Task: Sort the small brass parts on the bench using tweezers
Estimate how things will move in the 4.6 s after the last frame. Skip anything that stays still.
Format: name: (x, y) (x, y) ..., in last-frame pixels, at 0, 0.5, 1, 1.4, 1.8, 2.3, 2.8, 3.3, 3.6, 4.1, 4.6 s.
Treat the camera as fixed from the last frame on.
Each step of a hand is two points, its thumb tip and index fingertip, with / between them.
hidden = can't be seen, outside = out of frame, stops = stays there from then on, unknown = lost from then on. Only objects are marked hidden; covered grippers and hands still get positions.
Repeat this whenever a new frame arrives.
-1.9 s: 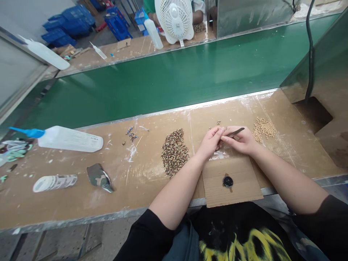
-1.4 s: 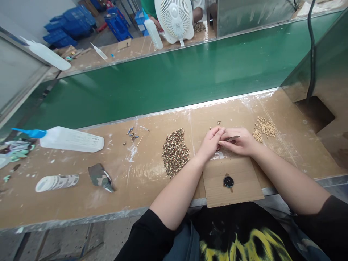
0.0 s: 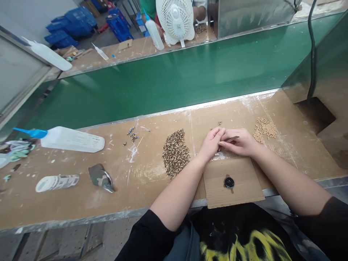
metal tweezers: (229, 140) (229, 140) (229, 139) (238, 126) (256, 112) (244, 120) (265, 107) (245, 122) stops
left hand: (226, 128)/(223, 139) (226, 128)/(223, 139) (226, 127)/(223, 139) (219, 123)/(218, 132) (213, 120)/(215, 127) (215, 121)/(216, 127) (208, 118)/(207, 130) (225, 128)/(225, 134) (227, 130)/(229, 136) (229, 133)/(229, 139) (230, 134)/(229, 141)
right hand: (220, 144)/(221, 145) (220, 144)/(221, 145) (221, 143)/(222, 145) (228, 128)/(229, 133) (254, 105)/(247, 113) (235, 119)/(233, 123) (264, 101)/(255, 107) (241, 118)/(234, 124) (243, 118)/(236, 127) (242, 116)/(238, 127) (240, 117)/(236, 128)

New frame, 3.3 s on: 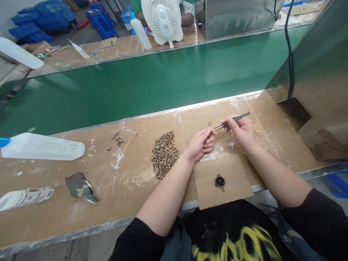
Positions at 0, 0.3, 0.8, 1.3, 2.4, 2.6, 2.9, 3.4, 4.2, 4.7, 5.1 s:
metal tweezers: (232, 122) (233, 122) (233, 121) (231, 121) (231, 122) (231, 123) (226, 126) (224, 127) (222, 128) stops
left hand: (213, 128)/(214, 135) (216, 130)/(218, 136) (218, 133)/(218, 139) (219, 135)/(218, 141) (219, 133)/(218, 140) stops
right hand: (228, 118)/(222, 125) (229, 118)/(224, 128) (229, 116)/(226, 127) (227, 117)/(224, 128) (226, 118)/(224, 128) (225, 119)/(223, 129) (218, 126)/(217, 134) (217, 125)/(217, 134) (214, 123)/(215, 133) stops

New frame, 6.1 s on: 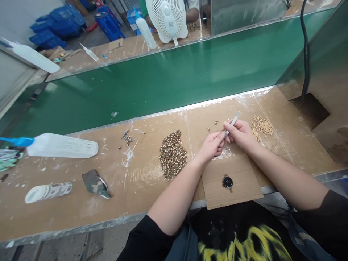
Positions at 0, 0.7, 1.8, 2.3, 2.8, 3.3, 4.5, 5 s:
metal tweezers: (229, 128) (249, 113) (231, 127) (232, 126) (244, 119) (237, 118) (238, 127) (246, 123)
left hand: (228, 130)/(226, 141) (197, 120)/(208, 122) (202, 121)/(220, 117) (206, 121)/(223, 119) (203, 121)/(216, 122) (183, 123)/(190, 135) (224, 129)/(221, 138) (222, 129)/(221, 137)
right hand: (223, 123)/(224, 132) (249, 106)/(242, 115) (224, 126)/(220, 132) (226, 125)/(222, 132) (237, 116)/(233, 123) (230, 116)/(232, 122) (231, 126)/(228, 132) (242, 120)/(234, 127)

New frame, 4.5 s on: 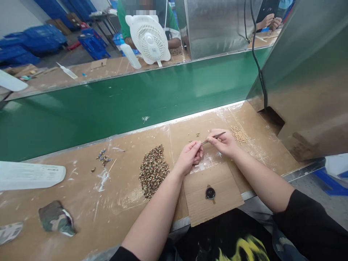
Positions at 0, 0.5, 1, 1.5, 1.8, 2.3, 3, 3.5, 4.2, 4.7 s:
metal tweezers: (213, 138) (218, 135) (218, 135) (217, 136) (217, 136) (216, 137) (216, 135) (228, 128) (231, 155) (225, 151)
left hand: (202, 141)/(201, 150) (200, 142)/(201, 149) (202, 142)/(204, 151) (202, 142)/(201, 151) (202, 142)/(199, 152) (200, 142)/(199, 151) (200, 140)/(202, 150) (188, 144)/(186, 148) (157, 149)/(159, 152) unknown
right hand: (206, 138)/(206, 144) (215, 132)/(209, 139) (214, 132)/(210, 141) (213, 132)/(210, 141) (212, 132)/(209, 140) (211, 135)/(206, 142) (212, 131)/(208, 140) (227, 122)/(221, 132) (234, 150)/(221, 155) (229, 149)/(218, 150)

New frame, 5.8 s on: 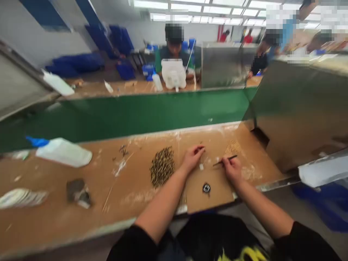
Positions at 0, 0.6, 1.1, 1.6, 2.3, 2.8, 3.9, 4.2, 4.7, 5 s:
metal tweezers: (225, 160) (216, 174) (214, 178) (214, 176) (217, 180) (219, 180) (224, 161) (221, 148) (223, 146) (224, 146)
left hand: (206, 150)/(205, 149) (211, 153)/(212, 152) (212, 155)/(212, 154) (212, 155)/(212, 155) (212, 157)/(212, 156) (213, 157)/(212, 156) (213, 157)/(212, 154) (211, 153)/(210, 151) stops
right hand: (224, 159)/(220, 166) (210, 175)/(211, 182) (206, 179)/(214, 187) (207, 178)/(212, 185) (212, 180)/(211, 186) (214, 178)/(213, 185) (221, 157)/(219, 165) (223, 141)/(217, 148) (225, 141)/(218, 146) (226, 140)/(219, 146)

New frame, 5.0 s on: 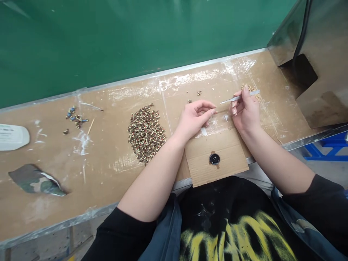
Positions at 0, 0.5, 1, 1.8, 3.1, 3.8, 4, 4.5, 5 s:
metal tweezers: (240, 97) (235, 100) (235, 99) (234, 100) (235, 99) (234, 100) (233, 100) (231, 101) (230, 103)
right hand: (248, 85)/(231, 97) (237, 89)/(226, 101) (237, 88)/(226, 101) (234, 88)/(226, 102) (237, 85)/(228, 101) (236, 86)/(227, 101) (234, 87)/(226, 102) (231, 89)/(223, 103) (227, 91)/(222, 105)

